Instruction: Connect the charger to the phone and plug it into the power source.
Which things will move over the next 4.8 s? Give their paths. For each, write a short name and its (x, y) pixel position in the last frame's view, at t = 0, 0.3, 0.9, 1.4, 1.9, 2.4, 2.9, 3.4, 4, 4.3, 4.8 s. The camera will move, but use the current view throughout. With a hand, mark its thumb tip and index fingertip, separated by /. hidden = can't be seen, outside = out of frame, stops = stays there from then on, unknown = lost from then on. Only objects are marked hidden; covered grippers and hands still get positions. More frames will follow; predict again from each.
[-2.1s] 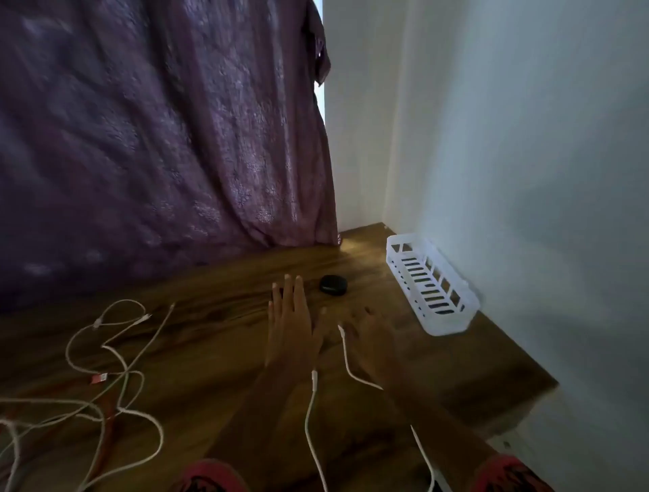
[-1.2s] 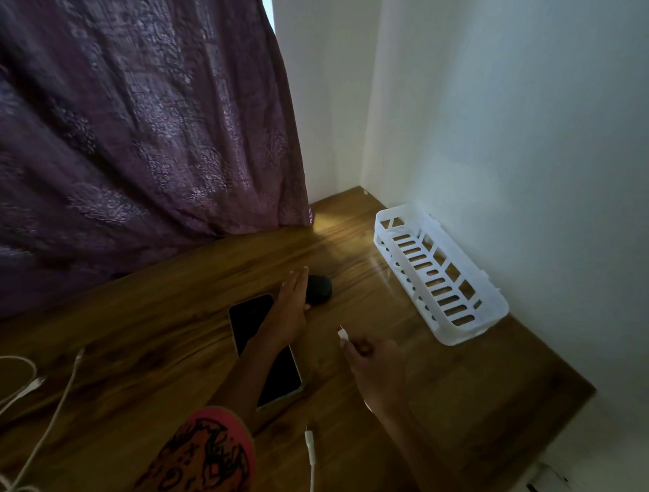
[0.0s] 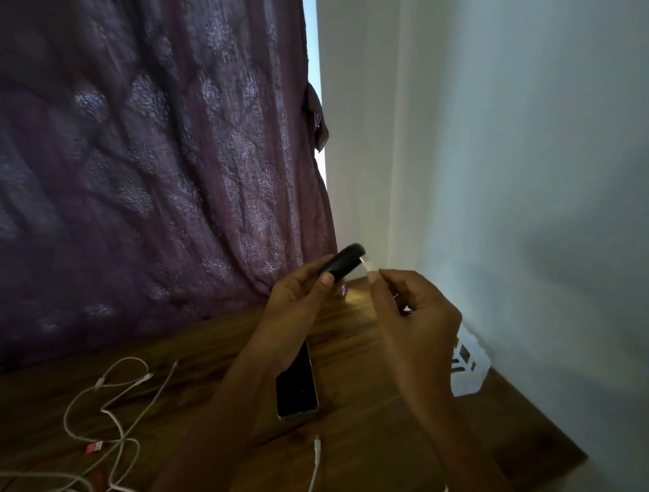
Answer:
black earbud case: (343, 262) (345, 277) (320, 281) (309, 269) (310, 266) (323, 269) (336, 286) (334, 302) (340, 348) stops
white charging cable: (369, 268) (378, 352) (343, 286) (337, 282) (330, 281) (340, 282) (350, 292) (351, 319) (353, 374) (356, 377) (387, 436)
left hand: (332, 283)/(340, 262) (332, 295)/(343, 268) (342, 293)/(344, 268) (307, 294)/(312, 257) (310, 289)/(310, 250) (319, 290)/(320, 251) (330, 305)/(329, 263) (346, 325)/(338, 287) (339, 360)/(339, 331) (338, 358)/(338, 331) (279, 376)/(272, 360)
right hand: (375, 275)/(374, 273) (369, 275)/(367, 273) (343, 291)/(344, 279) (332, 293)/(334, 286) (328, 285)/(331, 293) (336, 281)/(338, 289) (348, 285)/(353, 292) (348, 317)/(352, 320) (348, 358)/(349, 368) (347, 362)/(348, 374) (301, 383)/(320, 375)

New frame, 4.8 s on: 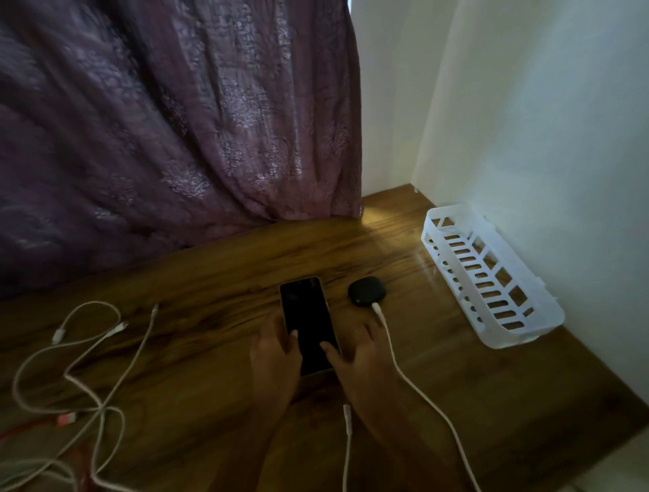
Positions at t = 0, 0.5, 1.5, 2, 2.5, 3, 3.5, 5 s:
smartphone: (308, 325) (309, 329) (283, 314) (289, 265) (282, 239) (282, 247) (268, 244) (299, 322)
white charging cable: (348, 444) (348, 444) (370, 478) (409, 412) (350, 398) (330, 404) (315, 424) (340, 461)
left hand: (293, 328)/(280, 307) (280, 337)/(292, 332) (248, 333)/(272, 317) (246, 254)/(311, 228) (233, 229)/(306, 206) (228, 227)/(316, 203) (196, 227)/(308, 204) (277, 332)/(277, 320)
right hand: (322, 339)/(343, 324) (349, 348)/(341, 331) (349, 405)/(352, 400) (387, 425)/(403, 425) (333, 385)/(341, 397) (318, 378)/(329, 399) (297, 410)/(303, 429) (337, 339)/(333, 328)

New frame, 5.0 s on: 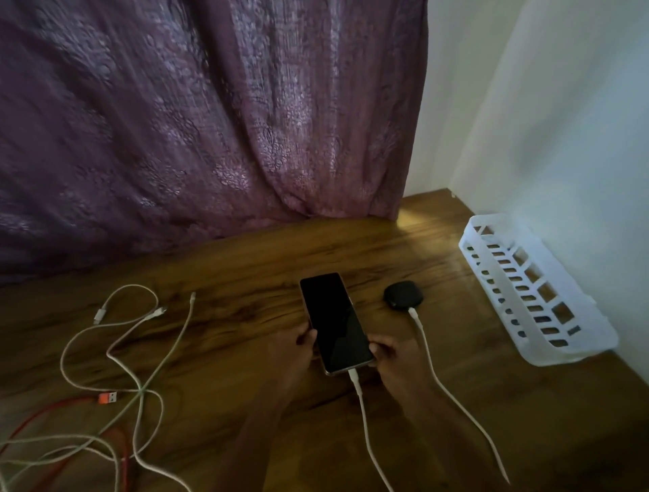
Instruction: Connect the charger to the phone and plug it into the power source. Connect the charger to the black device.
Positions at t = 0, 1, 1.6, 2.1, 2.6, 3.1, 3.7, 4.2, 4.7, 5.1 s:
left hand: (311, 330)/(310, 318) (383, 355)/(374, 341) outside outside outside outside outside outside (382, 400)/(358, 355) (321, 342)/(315, 328)
right hand: (373, 343)/(368, 330) (408, 359)/(404, 342) outside outside outside outside outside outside (413, 407)/(412, 396) (358, 341)/(359, 345)

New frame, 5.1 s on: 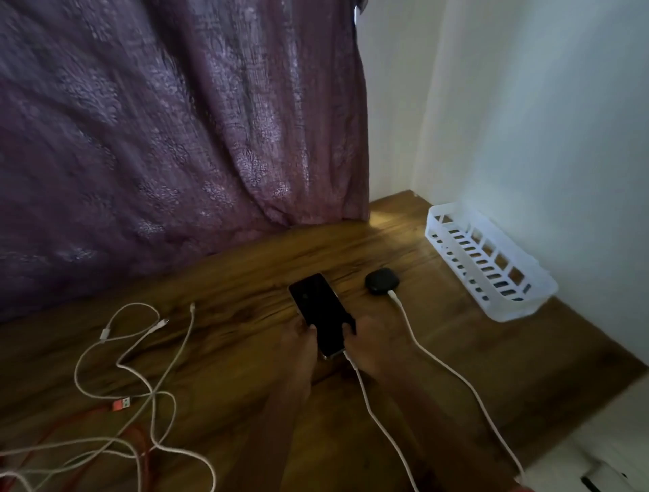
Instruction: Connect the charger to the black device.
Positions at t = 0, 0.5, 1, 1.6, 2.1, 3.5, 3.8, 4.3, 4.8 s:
smartphone: (322, 313) (327, 311) (349, 186) (358, 143) (356, 155) (353, 173) (347, 191) (334, 230) (319, 293)
left hand: (313, 324)/(306, 316) (307, 318)/(313, 302) (315, 201)/(321, 167) (321, 163)/(318, 117) (317, 174)/(314, 130) (314, 193)/(312, 151) (311, 207)/(311, 169) (302, 247)/(304, 216) (298, 309)/(290, 287)
right hand: (344, 319)/(346, 325) (351, 307)/(335, 307) (381, 191)/(367, 178) (403, 150)/(389, 128) (395, 160)/(385, 143) (391, 176)/(385, 162) (382, 193)/(368, 185) (363, 232)/(351, 219) (343, 289)/(339, 281)

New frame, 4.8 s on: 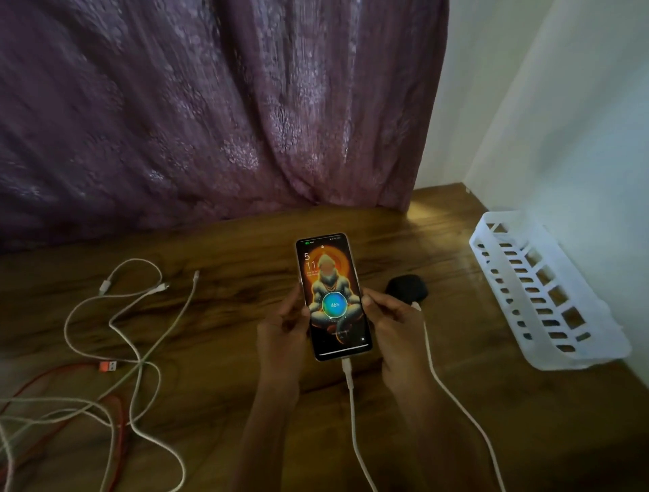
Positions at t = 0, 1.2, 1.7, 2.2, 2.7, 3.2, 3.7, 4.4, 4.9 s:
black earbud case: (407, 289) (407, 289) (410, 290) (427, 256) (512, 191) (530, 200) (536, 215) (504, 229) (497, 237)
smartphone: (334, 296) (335, 332) stops
white charging cable: (442, 385) (442, 385) (442, 385) (442, 385) (442, 385) (444, 353) (439, 358) (437, 365) (436, 374)
left hand: (306, 311)/(302, 282) (341, 307)/(331, 284) (405, 306)/(387, 268) (420, 282)/(415, 236) (470, 246)/(476, 155) (474, 248)/(471, 150) (468, 265)/(474, 152) (454, 274)/(432, 170) (447, 282)/(435, 178)
right hand: (362, 298)/(359, 288) (408, 295)/(402, 276) (420, 303)/(414, 275) (434, 280)/(438, 231) (487, 228)/(530, 145) (511, 250)/(509, 252) (498, 301)/(490, 300) (481, 304)/(476, 298) (489, 275)/(564, 237)

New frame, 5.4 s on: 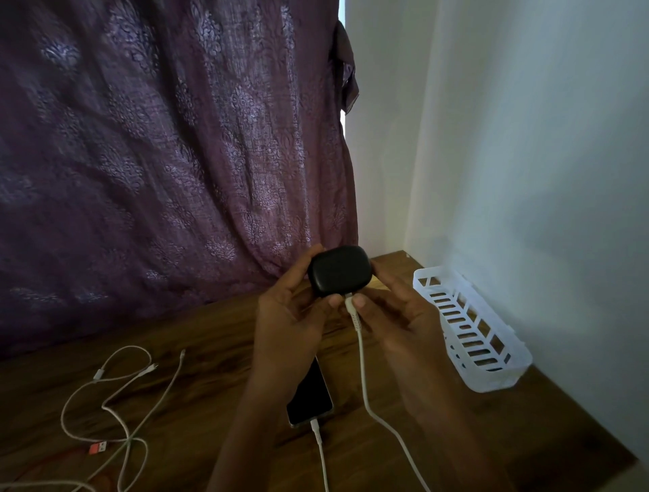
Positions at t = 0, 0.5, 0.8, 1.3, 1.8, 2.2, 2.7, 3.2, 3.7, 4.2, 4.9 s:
black earbud case: (340, 271) (337, 268) (333, 268) (318, 258) (314, 250) (326, 253) (330, 258) (336, 262) (334, 260) (336, 272) (335, 274)
white charging cable: (364, 385) (363, 382) (366, 380) (376, 380) (360, 286) (345, 281) (343, 285) (348, 288) (379, 358) (379, 376) (379, 376)
left hand: (338, 301)/(321, 247) (336, 296)/(318, 244) (332, 295)/(314, 247) (311, 274)/(296, 235) (318, 269)/(307, 232) (329, 275)/(324, 240) (330, 283)/(325, 241) (334, 292)/(322, 244) (329, 291)/(319, 239) (331, 301)/(319, 247) (333, 303)/(324, 250)
right hand: (352, 294)/(366, 262) (349, 301)/(355, 281) (347, 301)/(347, 289) (353, 308)/(351, 298) (352, 294)/(358, 286) (343, 282)/(343, 286) (341, 287)/(340, 290) (346, 290)/(341, 286) (355, 284)/(360, 263) (358, 282)/(364, 260) (359, 282)/(363, 256)

